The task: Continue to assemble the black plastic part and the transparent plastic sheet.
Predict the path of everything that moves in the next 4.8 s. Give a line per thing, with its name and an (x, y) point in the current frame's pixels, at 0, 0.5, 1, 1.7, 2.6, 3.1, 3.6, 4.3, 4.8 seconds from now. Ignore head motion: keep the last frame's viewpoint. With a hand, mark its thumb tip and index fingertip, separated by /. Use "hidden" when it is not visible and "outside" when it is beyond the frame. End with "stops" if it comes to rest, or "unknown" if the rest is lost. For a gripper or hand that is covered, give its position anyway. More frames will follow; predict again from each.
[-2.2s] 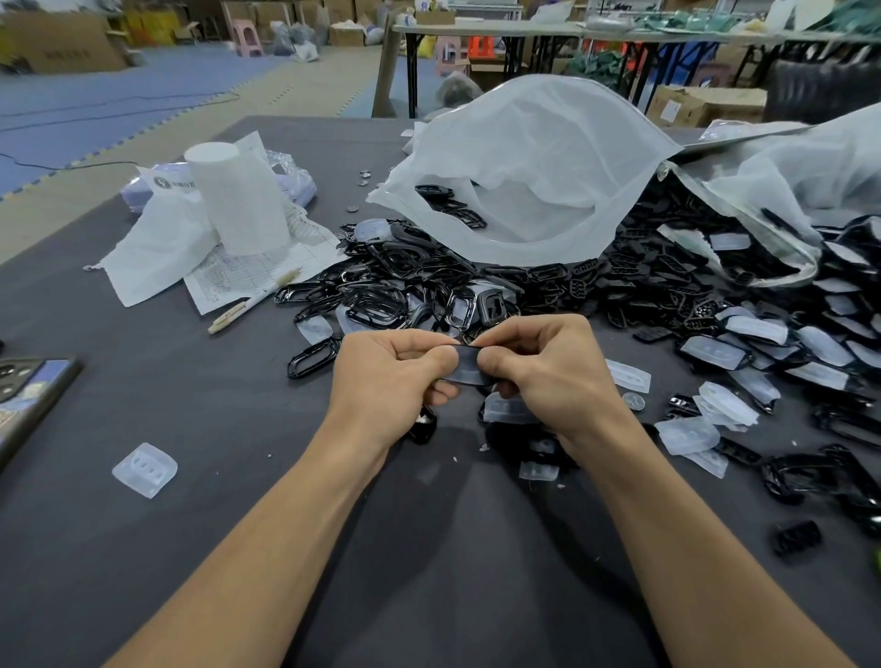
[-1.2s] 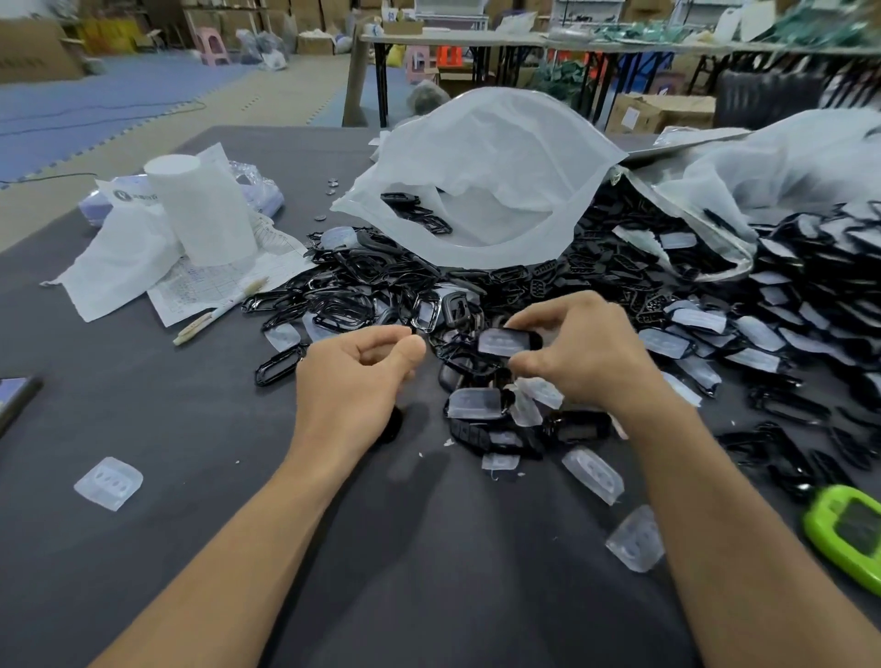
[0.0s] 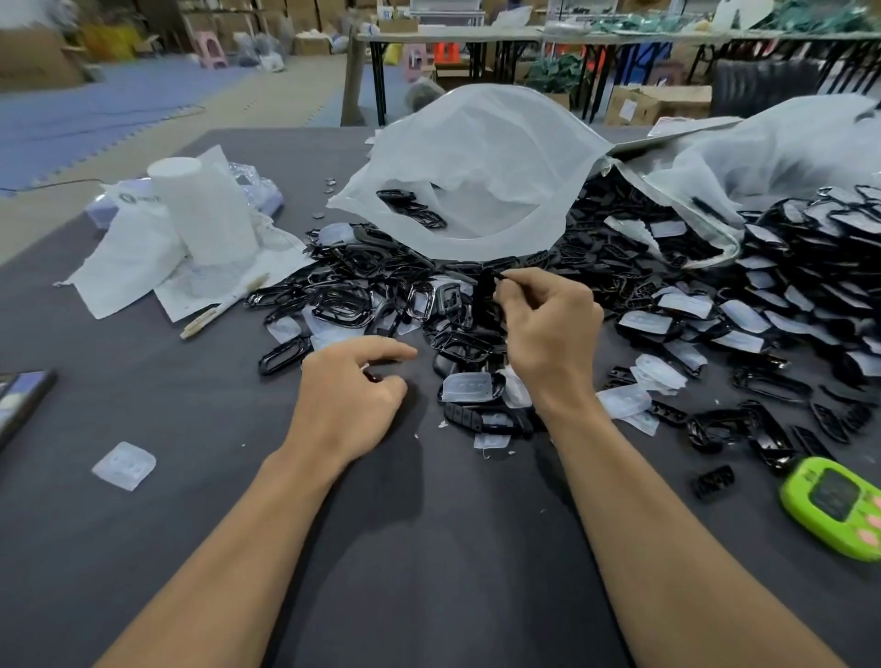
black plastic key fob frame: (487, 298) (418, 366) (390, 356) (367, 347) (382, 343) (388, 362) (394, 368) (404, 361) (418, 361)
transparent plastic sheet: hidden hidden hidden hidden hidden hidden (524, 355) (463, 330) (433, 342)
left hand: (385, 383)/(416, 353) (360, 418)/(400, 366) (383, 352)/(394, 325) (359, 345)/(346, 325) (380, 359)/(386, 323) (379, 359)/(385, 336) (387, 358)/(402, 324) (395, 352)/(408, 318) (412, 352)/(422, 331)
right hand: (505, 281)/(496, 277) (434, 343)/(426, 355) (418, 325)/(407, 337) (405, 332)/(397, 351) (392, 328)/(407, 336) (393, 352)/(396, 362) (538, 364)/(513, 357) (456, 316)/(457, 327) (431, 327)/(433, 340)

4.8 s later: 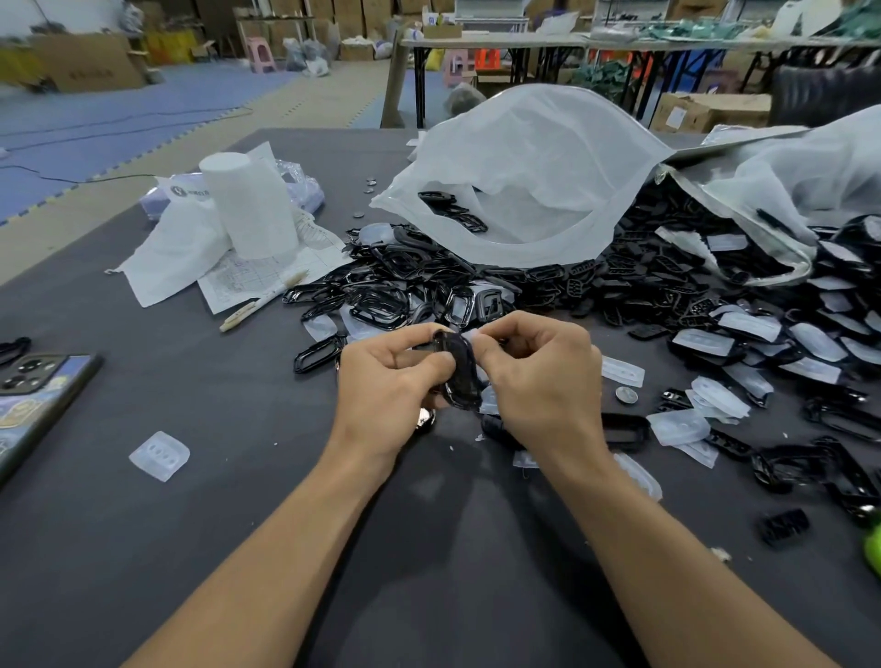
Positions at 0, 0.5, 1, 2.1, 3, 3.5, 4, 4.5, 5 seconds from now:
black plastic key fob frame: (458, 369) (445, 369) (458, 368) (456, 361) (450, 367) (456, 361) (455, 358) (459, 367) (483, 369)
transparent plastic sheet: (475, 350) (459, 351) (458, 365) (456, 358) (448, 364) (456, 359) (455, 357) (459, 367) (474, 369)
left hand: (453, 359)/(466, 338) (445, 360)/(463, 347) (460, 351)/(451, 331) (448, 359)/(459, 344) (438, 346)/(446, 340) (453, 354)/(452, 335) (449, 356)/(451, 344) (452, 347)/(459, 346) (452, 348)/(464, 349)
right hand: (473, 334)/(475, 347) (448, 355)/(447, 361) (460, 348)/(465, 361) (461, 332)/(484, 360) (455, 363)/(459, 367) (468, 380)/(456, 366) (470, 339)/(467, 358) (478, 348)/(463, 361) (472, 383)/(470, 354)

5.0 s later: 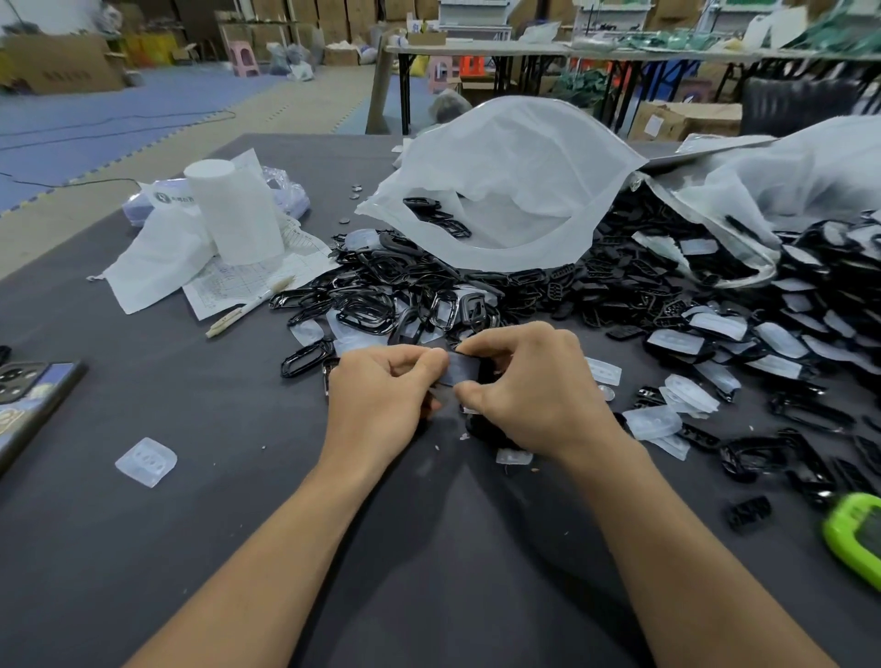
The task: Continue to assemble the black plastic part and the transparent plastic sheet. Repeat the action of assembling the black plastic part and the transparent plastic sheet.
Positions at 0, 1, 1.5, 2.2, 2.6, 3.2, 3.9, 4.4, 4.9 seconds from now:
glossy black plastic shell: (413, 414) (414, 410) (411, 362) (432, 304) (376, 308) hidden hidden hidden hidden
flat black plastic cover: hidden (544, 317) (454, 344) (483, 326) (468, 325) (454, 337) (465, 332) (458, 332) (442, 333)
black plastic oval frame: hidden hidden hidden hidden hidden (416, 330) (423, 332) (429, 336) (438, 339)
left hand: (438, 349)/(450, 350) (401, 378)/(412, 373) (401, 348)/(402, 339) (420, 314)/(419, 291) (352, 315)/(378, 287) (410, 322)/(415, 313) (414, 327)/(428, 314) (426, 332)/(423, 322) (439, 337)/(443, 317)
right hand: (458, 383)/(456, 355) (543, 318)/(528, 317) (454, 354)/(452, 354) (491, 331)/(482, 334) (488, 327)/(469, 331) (466, 333)/(467, 350) (483, 324)/(483, 343) (475, 331)/(475, 337) (467, 330)/(465, 338)

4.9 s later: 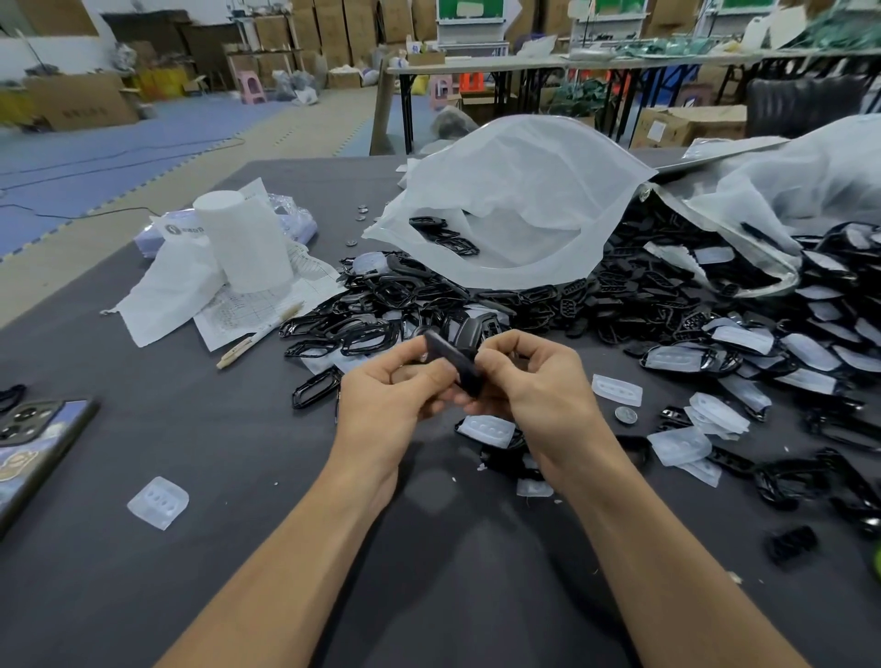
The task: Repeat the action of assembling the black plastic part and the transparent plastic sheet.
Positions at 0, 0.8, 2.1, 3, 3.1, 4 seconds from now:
flat black plastic cover: (453, 361) (447, 366) (453, 372) (449, 367) (443, 367) (430, 379)
black plastic oval frame: (449, 366) (445, 371) (449, 375) (445, 370) (441, 370) (430, 382)
left hand: (450, 365)/(453, 344) (459, 382)/(465, 375) (446, 369)/(452, 365) (441, 378)/(442, 336) (438, 382)/(440, 339) (427, 383)/(442, 375)
right hand: (478, 355)/(476, 365) (463, 382)/(466, 389) (462, 375)/(464, 400) (458, 374)/(460, 391) (453, 378)/(454, 388) (586, 385)/(551, 365)

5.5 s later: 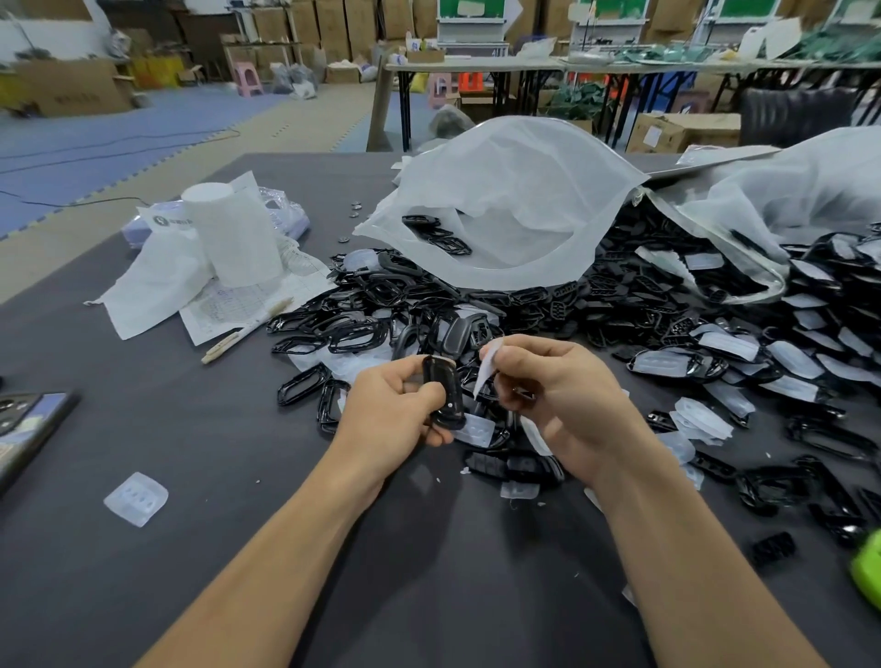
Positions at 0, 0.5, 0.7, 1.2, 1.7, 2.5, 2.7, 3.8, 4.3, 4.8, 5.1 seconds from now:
flat black plastic cover: (443, 390) (461, 391) (461, 393) (457, 384) (444, 373) (449, 387) (448, 390) (455, 389) (451, 371) (439, 368) (440, 366)
black plastic oval frame: (443, 393) (459, 393) (461, 396) (457, 387) (444, 374) (449, 388) (448, 391) (455, 391) (452, 372) (439, 369) (440, 367)
transparent plastic sheet: (487, 365) (465, 393) (466, 392) (454, 376) (444, 366) (447, 384) (447, 387) (452, 389) (449, 371) (439, 363) (440, 363)
left hand: (436, 395)/(458, 378) (460, 377)/(474, 388) (456, 384)/(479, 379) (459, 382)/(471, 368) (449, 377)/(458, 360) (440, 371)/(453, 376) (438, 374)/(454, 374) (436, 367)/(452, 369) (425, 355)/(439, 360) (418, 348)/(430, 340) (419, 346)/(428, 335)
right hand: (487, 360)/(482, 362) (456, 367)/(462, 376) (456, 364)/(463, 372) (456, 346)/(473, 385) (462, 370)/(458, 374) (459, 381)/(455, 382) (449, 378)/(453, 383) (466, 369)/(447, 376) (470, 389)/(458, 357) (446, 372)/(448, 372) (449, 365)/(449, 370)

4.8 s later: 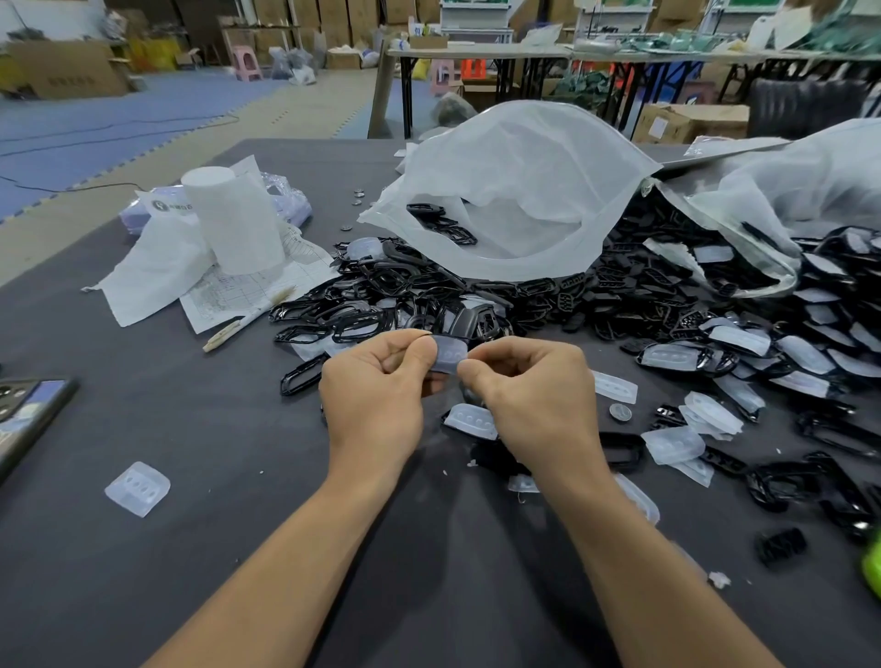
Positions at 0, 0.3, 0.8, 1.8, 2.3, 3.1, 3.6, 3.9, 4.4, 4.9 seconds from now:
flat black plastic cover: (449, 358) (450, 356) (466, 353) (472, 359) (474, 365) (467, 376) (469, 371) stops
black plastic oval frame: (449, 359) (450, 358) (468, 353) (474, 359) (475, 365) (467, 376) (471, 371) stops
transparent plastic sheet: (449, 354) (450, 354) (462, 353) (470, 361) (469, 366) (465, 379) (465, 373) (471, 367) stops
left hand: (427, 338)/(441, 330) (428, 336)/(439, 324) (446, 349)/(449, 344) (452, 366)/(465, 356) (453, 381)/(470, 361) (459, 363)/(472, 373) (453, 357)/(466, 365) (452, 378)/(467, 377) (446, 389)/(465, 386) (447, 386)/(467, 379)
right hand: (457, 362)/(458, 363) (459, 355)/(460, 361) (471, 353)/(479, 340) (479, 350)/(480, 342) (477, 357)/(480, 354) (472, 364)/(472, 364) (479, 377)/(469, 366) (491, 372)/(482, 358) (485, 376)/(476, 355) (481, 365)/(475, 370)

